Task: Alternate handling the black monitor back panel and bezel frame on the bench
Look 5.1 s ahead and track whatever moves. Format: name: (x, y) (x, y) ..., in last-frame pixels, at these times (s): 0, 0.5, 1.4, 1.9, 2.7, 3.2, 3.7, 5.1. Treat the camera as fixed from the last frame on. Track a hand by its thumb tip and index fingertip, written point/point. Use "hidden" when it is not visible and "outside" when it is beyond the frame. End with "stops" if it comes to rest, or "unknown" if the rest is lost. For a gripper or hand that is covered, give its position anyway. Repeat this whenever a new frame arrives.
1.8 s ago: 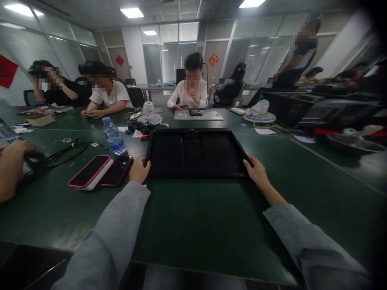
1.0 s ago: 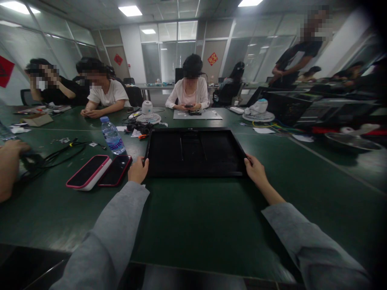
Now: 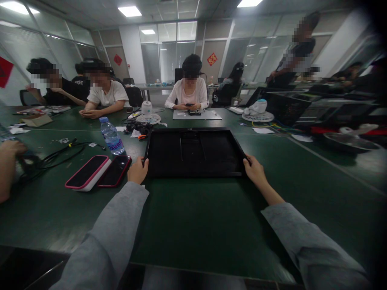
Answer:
left hand: (147, 160)/(144, 159) (147, 160)/(144, 159) (150, 159)/(146, 152) (158, 163)/(155, 154) (148, 161)/(144, 155) (147, 159)/(146, 158) (147, 159)/(146, 157) (157, 157)/(154, 149)
right hand: (244, 160)/(243, 154) (244, 160)/(243, 154) (235, 159)/(241, 149) (224, 164)/(225, 154) (247, 160)/(248, 156) (243, 156)/(240, 153) (242, 157)/(241, 153) (222, 158)/(226, 148)

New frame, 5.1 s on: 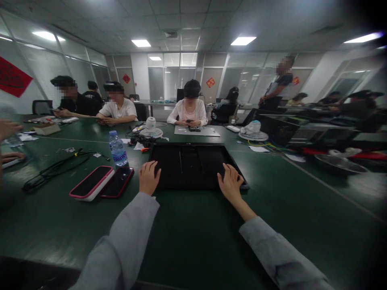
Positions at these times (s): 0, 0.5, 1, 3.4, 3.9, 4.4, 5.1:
black monitor back panel: (193, 167) (192, 167) (188, 167) hidden hidden (297, 174) (297, 174)
black monitor bezel frame: (193, 166) (192, 167) (188, 166) hidden hidden (259, 149) (200, 158)
left hand: (160, 170)/(157, 162) (150, 170)/(148, 166) (145, 167)/(141, 164) (147, 169)/(144, 166) stops
right hand: (221, 174)/(224, 164) (238, 175)/(241, 171) (230, 177)/(234, 170) unknown

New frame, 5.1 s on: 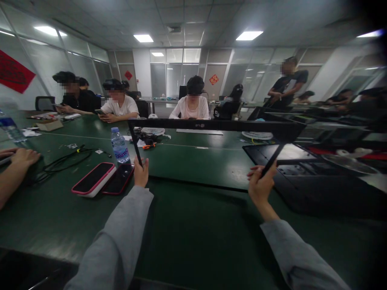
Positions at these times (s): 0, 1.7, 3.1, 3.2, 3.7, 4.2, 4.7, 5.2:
black monitor bezel frame: (203, 155) (193, 165) (193, 167) (193, 167) (193, 167) (194, 167) (198, 151) (201, 147)

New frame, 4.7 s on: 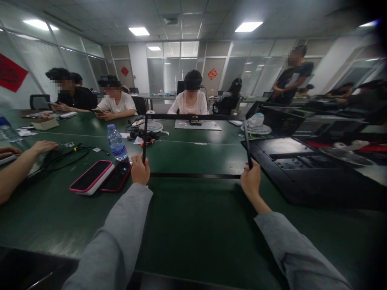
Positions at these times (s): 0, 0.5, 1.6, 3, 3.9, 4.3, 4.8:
black monitor bezel frame: (196, 147) (199, 143) (192, 161) (192, 161) (199, 148) (192, 162) (192, 164)
left hand: (146, 159)/(144, 154) (144, 159)/(140, 152) (147, 167)/(146, 164) (147, 166)/(147, 162) (146, 159)/(143, 153) (147, 165)/(147, 162) (148, 167)/(147, 166)
right hand: (247, 168)/(248, 161) (249, 166)/(253, 160) (238, 171)/(238, 167) (239, 171)/(238, 167) (245, 167)/(247, 162) (240, 170)/(239, 167) (238, 172)/(239, 170)

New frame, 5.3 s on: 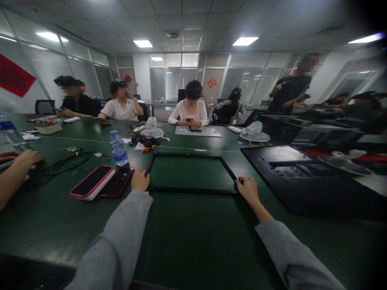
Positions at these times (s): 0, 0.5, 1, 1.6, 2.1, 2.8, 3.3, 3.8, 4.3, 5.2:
black monitor bezel frame: (192, 172) (192, 168) (196, 155) (192, 165) (192, 170) (191, 172) (191, 171) (202, 152) (203, 150) (203, 155)
left hand: (148, 174)/(147, 172) (148, 170)/(147, 167) (145, 164)/(142, 157) (146, 169)/(145, 164) (147, 172)/(146, 169) (147, 174)/(148, 172) (147, 173)/(147, 170) (146, 165)/(139, 156) (143, 164)/(136, 155) (147, 165)/(139, 157)
right hand: (237, 180)/(237, 178) (239, 177)/(239, 174) (244, 174)/(247, 168) (240, 176)/(240, 172) (237, 179)/(238, 176) (236, 180)/(236, 178) (237, 180)/(236, 177) (256, 172)/(262, 164) (256, 171)/(266, 163) (247, 171)/(253, 168)

